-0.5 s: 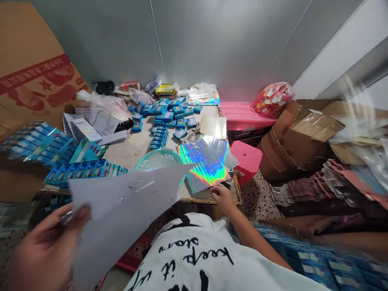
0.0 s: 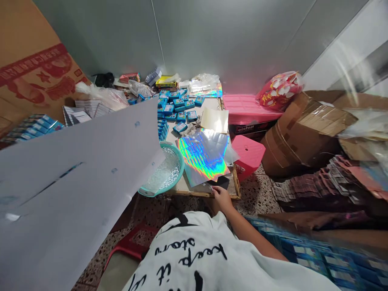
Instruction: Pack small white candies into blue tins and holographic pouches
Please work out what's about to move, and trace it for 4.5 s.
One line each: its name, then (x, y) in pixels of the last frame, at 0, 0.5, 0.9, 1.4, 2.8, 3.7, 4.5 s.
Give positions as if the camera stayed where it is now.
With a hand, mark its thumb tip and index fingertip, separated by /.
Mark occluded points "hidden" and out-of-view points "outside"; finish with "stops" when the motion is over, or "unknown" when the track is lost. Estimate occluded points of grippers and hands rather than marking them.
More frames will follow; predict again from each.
holographic sticker sheet: hidden (104, 166) (163, 168) (178, 160) (182, 190) (163, 206) (169, 204)
right hand: (213, 189)/(210, 189) (211, 165)/(192, 178) (190, 160)/(188, 158) (203, 160)/(204, 151) (177, 187)/(178, 170) (170, 193)/(172, 178) (167, 196)/(166, 183)

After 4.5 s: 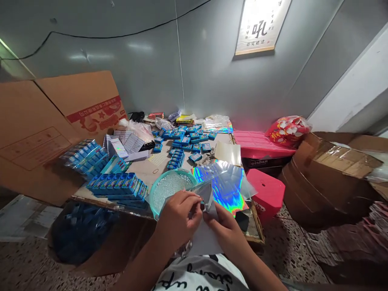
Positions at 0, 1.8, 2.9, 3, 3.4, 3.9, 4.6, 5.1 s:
holographic sticker sheet: (203, 222) (192, 234) (165, 246) (163, 248) (159, 244) (157, 249) (178, 196) (189, 193)
small holographic sticker strip: hidden hidden hidden hidden hidden hidden (100, 185) (111, 188)
left hand: (197, 205)/(203, 202) (191, 217)/(189, 207) (142, 263)/(147, 237) (137, 267)/(143, 242) (136, 262)/(138, 251) (118, 233)/(128, 234) (93, 187)/(98, 186) (107, 188)/(111, 187)
right hand: (203, 213)/(199, 203) (190, 220)/(187, 211) unknown

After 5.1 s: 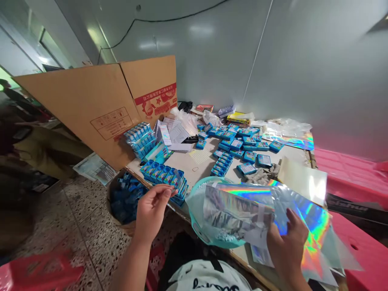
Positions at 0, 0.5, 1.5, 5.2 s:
holographic sticker sheet: (238, 213) (246, 209) (246, 209) (215, 179)
small holographic sticker strip: (173, 192) (184, 176) (181, 162) hidden
left hand: (170, 191)/(172, 190) (178, 184)/(182, 182) (178, 165)/(181, 168) unknown
right hand: (269, 220)/(281, 209) (191, 172)/(190, 173) (182, 158)/(185, 163) (220, 176)/(222, 170)

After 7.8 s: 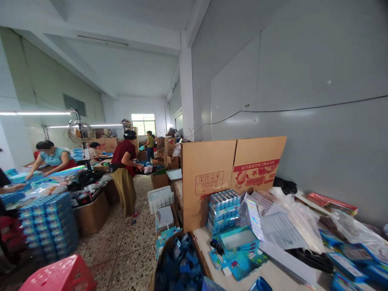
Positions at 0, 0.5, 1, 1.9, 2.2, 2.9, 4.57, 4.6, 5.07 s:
left hand: outside/(264, 284) (234, 285)/(239, 262) outside outside outside outside outside outside outside

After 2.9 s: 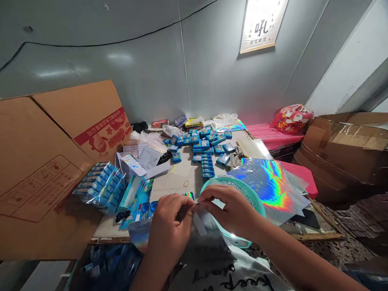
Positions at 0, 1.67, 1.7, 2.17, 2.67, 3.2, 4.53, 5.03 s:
holographic sticker sheet: (193, 238) hidden hidden (235, 204) stops
small holographic sticker strip: (198, 222) (168, 217) (167, 216) (179, 197) (183, 193) (185, 196) (178, 202) (178, 202)
left hand: (193, 204)/(194, 207) (157, 210)/(151, 208) (158, 209)/(152, 207) (164, 194)/(162, 197) (177, 185)/(176, 188) (182, 190)/(180, 192) unknown

